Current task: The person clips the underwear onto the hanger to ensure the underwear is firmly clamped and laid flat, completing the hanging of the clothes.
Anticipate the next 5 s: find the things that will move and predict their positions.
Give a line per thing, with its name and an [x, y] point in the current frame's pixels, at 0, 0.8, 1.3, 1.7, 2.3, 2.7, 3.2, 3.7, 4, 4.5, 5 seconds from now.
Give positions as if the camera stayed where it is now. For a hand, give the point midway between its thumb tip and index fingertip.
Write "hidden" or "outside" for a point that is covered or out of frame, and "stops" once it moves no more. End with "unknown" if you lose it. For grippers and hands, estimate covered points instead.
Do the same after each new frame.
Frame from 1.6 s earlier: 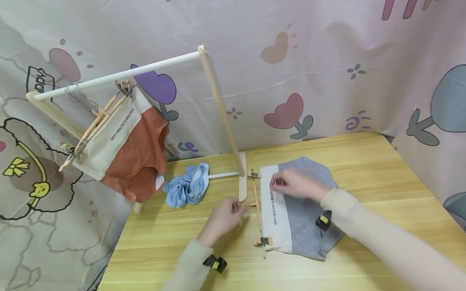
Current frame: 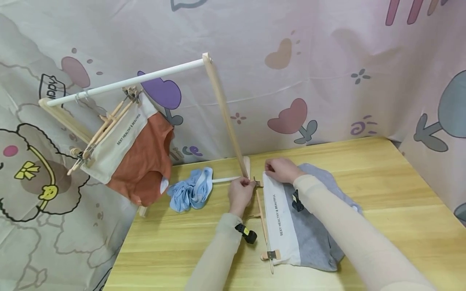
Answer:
left hand: [249, 184] [248, 188] [246, 190] [245, 188] [247, 186] [249, 186] [251, 187] [251, 188] [253, 188] [254, 189] [254, 206]
right hand: [262, 174] [258, 181] [259, 180] [259, 179] [257, 178] [256, 178] [256, 178] [264, 178] [277, 190] [285, 196] unknown

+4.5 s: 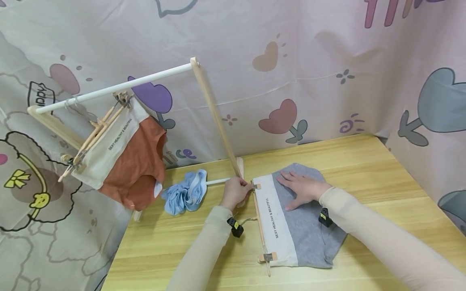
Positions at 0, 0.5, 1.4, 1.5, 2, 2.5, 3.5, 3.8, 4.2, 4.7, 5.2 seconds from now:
gray briefs with white waistband: [299, 218] [298, 219] [296, 220] [295, 220] [294, 221] [285, 224] [236, 213] [226, 211] [216, 212] [203, 206] [178, 194]
wooden clip hanger: [259, 219] [259, 219] [256, 217] [255, 217] [254, 214] [246, 209] [210, 190] [203, 187] [192, 187] [175, 180] [156, 167]
left hand: [247, 189] [247, 205] [258, 234] [257, 232] [254, 227] [243, 223] [203, 202] [195, 200] [182, 200] [164, 194] [146, 180]

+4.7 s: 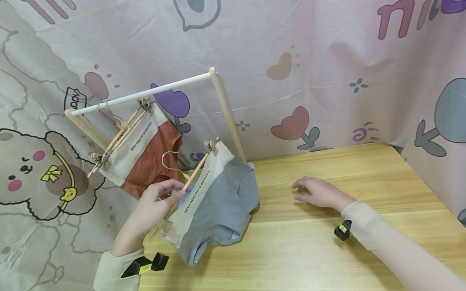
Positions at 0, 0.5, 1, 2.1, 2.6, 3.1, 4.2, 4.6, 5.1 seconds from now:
gray briefs with white waistband: [216, 205] [194, 193] [179, 178] [156, 156] [151, 153] [153, 157] [154, 158] [158, 155] [158, 155]
wooden clip hanger: [191, 179] [173, 167] [157, 155] [132, 130] [129, 127] [132, 128] [132, 129] [137, 127] [137, 127]
left hand: [180, 192] [164, 178] [147, 163] [125, 131] [120, 127] [124, 131] [121, 128] [132, 120] [188, 155]
right hand: [290, 194] [291, 197] [292, 203] [295, 209] stops

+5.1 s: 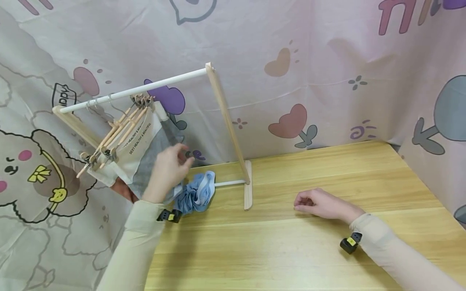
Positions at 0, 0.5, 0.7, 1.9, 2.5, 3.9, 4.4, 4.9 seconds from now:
light blue boxer briefs: [196, 194] [201, 193] [201, 193] [221, 197] [241, 204] [291, 217] [292, 217] [295, 216]
left hand: [183, 155] [193, 178] [193, 182] [209, 191] [239, 198] [275, 223] [269, 232] [263, 236]
right hand: [293, 211] [293, 211] [292, 211] [292, 213] [292, 213] [306, 223] [316, 212] [330, 207]

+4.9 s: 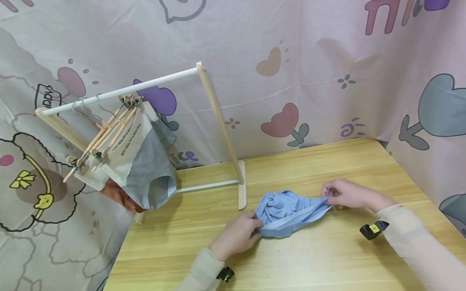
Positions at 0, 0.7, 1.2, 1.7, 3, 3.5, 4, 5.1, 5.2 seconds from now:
light blue boxer briefs: [288, 214] [293, 193] [296, 187] [283, 229] [314, 230] [310, 229] [305, 225] [299, 222] [299, 222]
left hand: [257, 235] [248, 195] [237, 178] [225, 216] [283, 208] [278, 212] [270, 216] [263, 196] [263, 195]
right hand: [322, 204] [335, 163] [335, 170] [294, 250] unknown

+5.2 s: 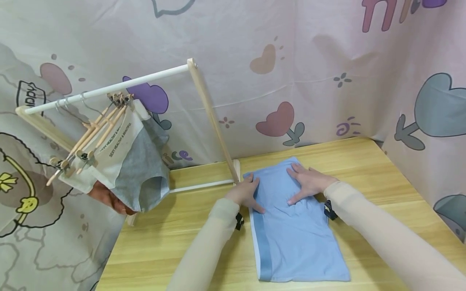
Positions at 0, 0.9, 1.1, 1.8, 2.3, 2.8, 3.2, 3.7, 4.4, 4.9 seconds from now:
left hand: [258, 196] [263, 213] [264, 214] [268, 236] [267, 255] [275, 254] [274, 255] [266, 267] [264, 272] [263, 273]
right hand: [285, 186] [315, 198] [310, 196] [295, 210] [275, 191] [288, 184] [281, 183] [262, 178] [259, 173] [258, 169]

